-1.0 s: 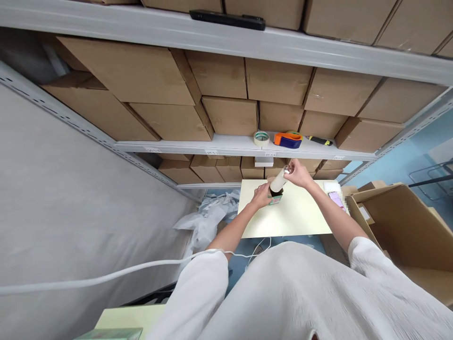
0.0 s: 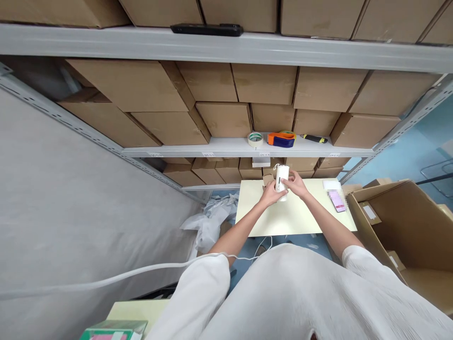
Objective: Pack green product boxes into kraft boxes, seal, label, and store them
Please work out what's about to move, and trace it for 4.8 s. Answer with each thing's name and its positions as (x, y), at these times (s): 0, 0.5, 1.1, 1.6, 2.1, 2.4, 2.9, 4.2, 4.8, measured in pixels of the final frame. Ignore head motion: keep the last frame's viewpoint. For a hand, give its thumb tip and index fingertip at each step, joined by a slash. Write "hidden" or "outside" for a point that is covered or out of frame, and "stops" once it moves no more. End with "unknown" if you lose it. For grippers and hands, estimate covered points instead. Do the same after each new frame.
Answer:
green product box: (268, 183) (268, 183) (268, 183) (268, 183) (268, 183) (268, 183) (268, 183) (268, 183) (271, 193)
white bottle: (282, 179) (285, 178) (283, 178) (285, 177) (284, 175) (286, 178) (288, 180) (290, 187) (286, 173)
left hand: (286, 192)/(281, 182) (287, 190)/(281, 178) (288, 191)/(281, 178) (287, 188)/(282, 177) (284, 179)/(282, 175) (282, 175)/(286, 179) (288, 178)/(288, 182) (290, 195)/(289, 180) (265, 189)/(266, 186)
right hand: (280, 179)/(287, 170) (284, 177)/(285, 176) (280, 179)/(284, 177) (282, 179)/(285, 176) (289, 176)/(289, 174) (290, 174)/(291, 173) (291, 177)/(292, 178) (288, 196)/(286, 178) (286, 175)/(290, 165)

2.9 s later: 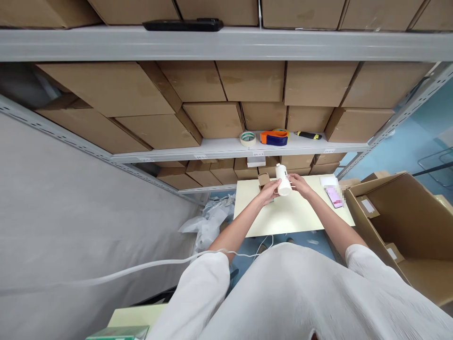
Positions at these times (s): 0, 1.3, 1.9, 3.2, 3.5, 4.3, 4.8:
green product box: (265, 186) (265, 186) (262, 193) (255, 194) (256, 194) (259, 190) (259, 190)
white bottle: (283, 179) (284, 186) (279, 173) (268, 187) (269, 189) (269, 189) hidden
left hand: (283, 177)/(283, 181) (285, 194)/(284, 179) (260, 189)/(262, 185) (264, 195)/(264, 179) (266, 196)/(266, 181) (257, 192)/(257, 178) (261, 194)/(263, 182)
right hand: (286, 176)/(287, 177) (282, 196)/(280, 177) (279, 175)/(283, 164) (267, 193)/(269, 184) (267, 194)/(271, 185) (276, 185)/(278, 182) (275, 188)/(273, 182)

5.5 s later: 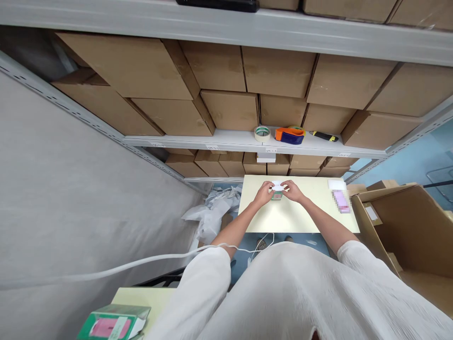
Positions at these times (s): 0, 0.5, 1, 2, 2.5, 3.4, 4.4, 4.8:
green product box: (277, 192) (277, 191) (277, 191) (250, 178) stops
orange and blue tape dispenser: (290, 135) (290, 135) (290, 135) (290, 135) (290, 135) (288, 135) (321, 191) (323, 199)
left hand: (273, 190)/(275, 187) (272, 192)/(275, 188) (273, 194)/(277, 188) (242, 183)/(248, 174) (241, 182)/(247, 174) (277, 184)/(283, 177) (298, 200)/(303, 198) (301, 203)/(305, 202)
right hand: (282, 191)/(280, 186) (281, 194)/(281, 188) (283, 193)/(280, 189) (253, 179)/(250, 174) (252, 179)/(250, 174) (296, 144)/(294, 134) (327, 198)/(323, 194) (329, 207)/(326, 204)

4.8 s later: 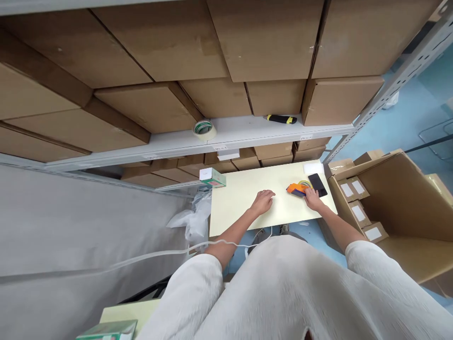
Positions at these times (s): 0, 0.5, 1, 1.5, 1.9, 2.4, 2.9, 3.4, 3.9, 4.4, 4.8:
left hand: (270, 199)/(276, 196) (271, 202)/(278, 199) (268, 206)/(274, 201) (245, 241)/(250, 230) (218, 292)/(218, 276) outside outside outside outside outside outside
right hand: (305, 196)/(302, 192) (307, 195)/(302, 192) (302, 195)/(298, 189) (273, 215)/(267, 209) (239, 246)/(230, 243) (204, 322)/(193, 327) outside outside outside outside outside

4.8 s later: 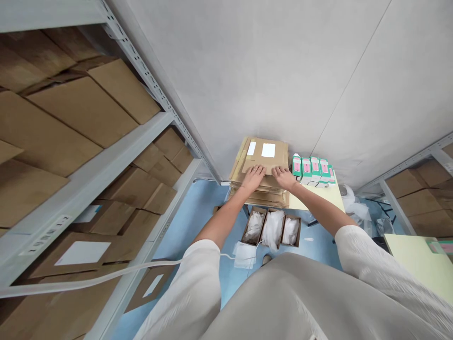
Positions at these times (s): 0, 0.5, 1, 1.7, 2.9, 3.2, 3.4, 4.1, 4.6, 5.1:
kraft box with white labels: (265, 157) (287, 161) (364, 203) outside (448, 288) (442, 286) (440, 286) (436, 287) (435, 288) (429, 285)
left hand: (262, 175)/(267, 169) (284, 178)/(294, 169) (363, 217)/(374, 215) outside (428, 285)/(437, 293) (421, 285)/(429, 292) (419, 284)/(426, 288) (414, 273)/(421, 274) (420, 268)/(422, 265) (417, 264)/(415, 259)
right hand: (277, 177)/(272, 169) (302, 180)/(295, 170) (384, 230)/(376, 217) outside (452, 307)/(446, 298) (448, 307)/(446, 296) (443, 308)/(444, 299) (429, 297)/(423, 292) (449, 311)/(449, 311) (450, 310)/(448, 314)

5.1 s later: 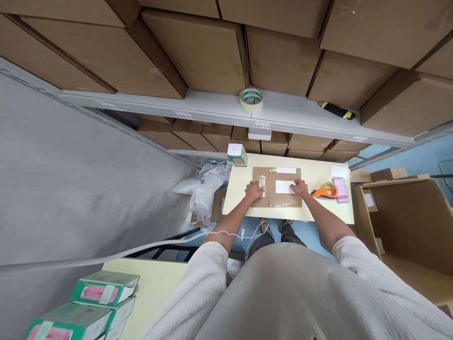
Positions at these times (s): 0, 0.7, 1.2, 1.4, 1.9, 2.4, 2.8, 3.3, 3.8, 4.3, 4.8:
kraft box with white labels: (277, 187) (280, 176) (280, 182) (277, 185) (278, 191) (280, 188) (279, 183) (278, 182) (277, 188) stops
left hand: (262, 191)/(259, 183) (257, 173)/(249, 167) (258, 175)/(256, 166) (262, 182)/(259, 168) (257, 193)/(263, 175) (273, 194)/(278, 178) (283, 192)/(286, 174) (273, 184)/(274, 173) (276, 193)/(274, 180) stops
right hand: (292, 185)/(294, 182) (303, 177)/(306, 172) (305, 181)/(300, 181) (299, 186)/(300, 184) (300, 186)/(296, 181) (298, 185)/(295, 182) (324, 189)/(321, 188) (292, 184)/(294, 170) (298, 189)/(298, 177) (329, 201)/(326, 194) (327, 196)/(323, 190)

